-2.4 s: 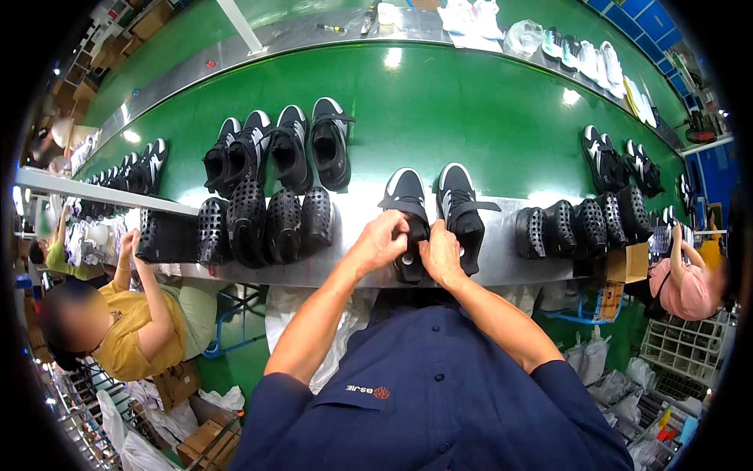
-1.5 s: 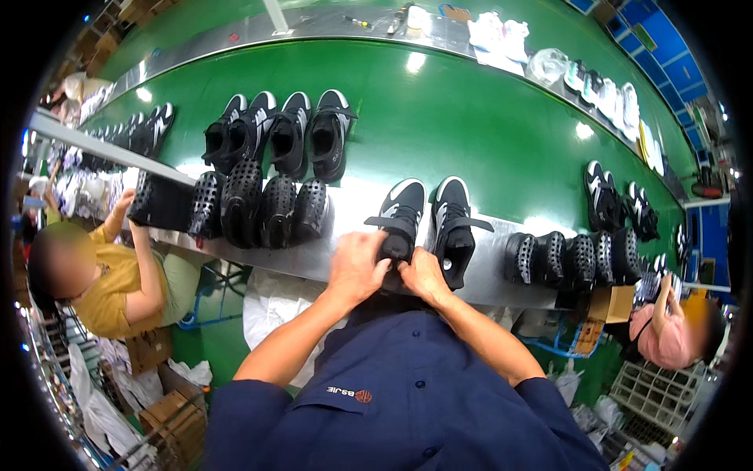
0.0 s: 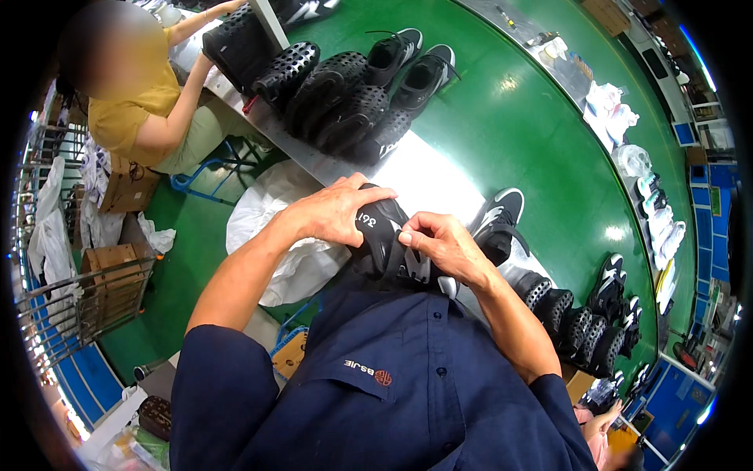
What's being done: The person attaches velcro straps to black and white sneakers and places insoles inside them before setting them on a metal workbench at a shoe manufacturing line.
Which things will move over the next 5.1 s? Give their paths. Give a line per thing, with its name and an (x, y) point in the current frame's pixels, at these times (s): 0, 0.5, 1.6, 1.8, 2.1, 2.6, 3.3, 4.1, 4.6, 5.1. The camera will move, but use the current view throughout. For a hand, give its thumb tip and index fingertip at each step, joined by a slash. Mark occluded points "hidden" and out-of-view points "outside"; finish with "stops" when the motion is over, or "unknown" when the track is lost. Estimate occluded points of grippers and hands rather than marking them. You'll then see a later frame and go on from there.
black and white strap sneaker: (394, 241) (393, 239) (394, 236) (413, 208) (415, 191) (415, 187) (412, 183) (420, 194) stops
left hand: (354, 241)/(391, 194) (350, 236)/(388, 191) (350, 238)/(373, 190) (371, 231)/(363, 190) (388, 225)/(375, 204) (391, 215)/(389, 195) (415, 214)/(415, 210) (473, 242)/(469, 233) (468, 247)/(453, 244) (467, 235)/(455, 235)
right hand: (400, 238)/(405, 243) (405, 238)/(409, 243) (406, 213)/(417, 215) (416, 226)/(431, 213) (408, 212)/(438, 202) (421, 220)/(436, 211) (420, 222)/(432, 217) (467, 255)/(470, 264) (456, 244)/(454, 260) (506, 248)/(495, 255)

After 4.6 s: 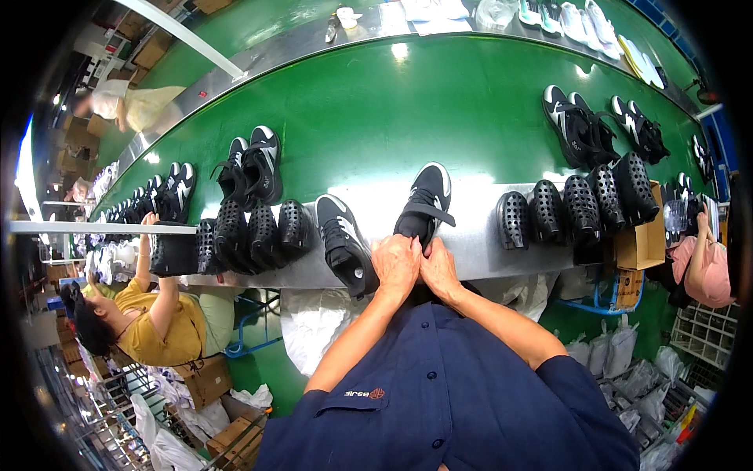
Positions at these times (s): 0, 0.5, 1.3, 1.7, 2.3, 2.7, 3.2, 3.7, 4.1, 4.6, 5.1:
black and white strap sneaker: (345, 245) (345, 245) (345, 245) (345, 245) (345, 245) (340, 238) (348, 226) (353, 229) (402, 140) (329, 127) (329, 127)
black and white strap sneaker: (425, 212) (418, 214) (414, 209) (422, 210) (429, 209) (424, 216) (389, 233) (388, 223) (430, 128) (342, 135) (342, 135)
large black perforated shoe form: (232, 234) (232, 234) (232, 234) (232, 234) (232, 234) (232, 234) (232, 234) (232, 234) (232, 234) (232, 234) (220, 249)
left hand: (419, 239)/(409, 247) (410, 232)/(406, 238) (405, 232)/(406, 240) (419, 239)/(414, 241) (416, 240)/(405, 228) (391, 285)/(378, 277) (378, 279)/(376, 273) (383, 290)/(377, 276) (299, 299)/(286, 298) (251, 268)/(218, 269) (240, 258)/(218, 252)
right hand: (413, 244)/(429, 254) (442, 213)/(442, 225) (424, 235)/(426, 241) (438, 240)/(446, 245) (443, 234)/(444, 228) (444, 243)/(458, 221) (426, 254)/(431, 231) (407, 284)/(386, 260) (417, 167)/(427, 155) (299, 204)/(270, 171) (224, 240)/(205, 233)

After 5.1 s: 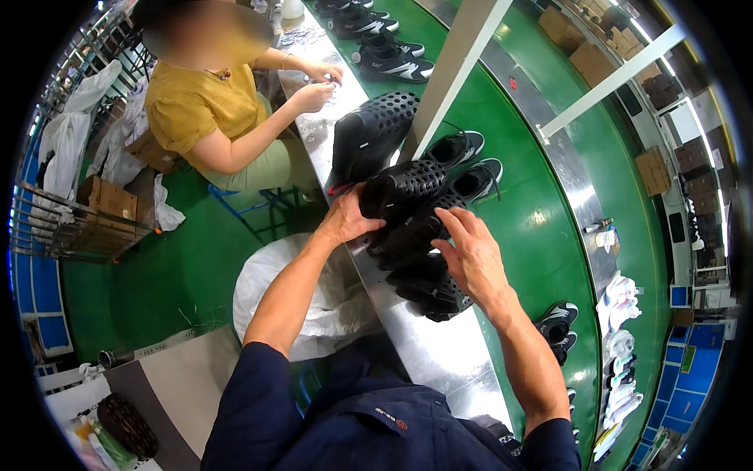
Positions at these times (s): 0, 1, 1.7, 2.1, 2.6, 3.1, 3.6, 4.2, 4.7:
left hand: (381, 225)/(372, 182) (405, 261)/(383, 229) (408, 287)/(382, 233) (402, 289)/(379, 247) (413, 302)/(398, 272) (414, 300)/(397, 270) (405, 281)/(388, 254) (466, 273)/(467, 254) (472, 412)/(480, 404)
right hand: (439, 247)/(443, 215) (440, 312)/(458, 284) (451, 311)/(471, 278) (429, 299)/(442, 266) (461, 300)/(479, 290) (452, 301)/(479, 283) (474, 313)/(487, 300) (483, 361)/(488, 353) (448, 446)/(449, 443)

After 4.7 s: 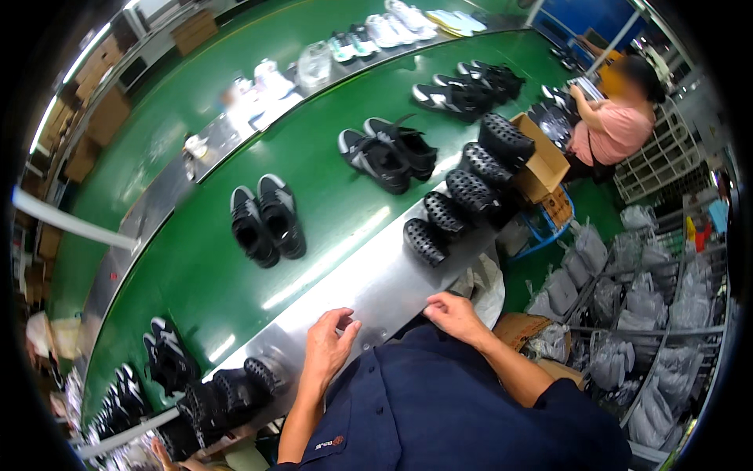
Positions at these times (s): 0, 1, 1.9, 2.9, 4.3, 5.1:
black and white strap sneaker: (373, 160) (373, 160) (373, 160) (364, 170) (308, 321) (308, 321)
black and white strap sneaker: (402, 146) (402, 146) (402, 146) (385, 147) (354, 288) (353, 291)
left hand: (356, 324)/(349, 311) (470, 218)/(471, 196) (308, 289)/(294, 268) (252, 318)/(234, 309) (325, 260)/(324, 265) (339, 264)/(333, 274)
right hand: (427, 309)/(430, 299) (479, 252)/(480, 250) (387, 276)/(384, 260) (387, 175)/(394, 162) (360, 268)/(370, 265) (351, 286)/(363, 270)

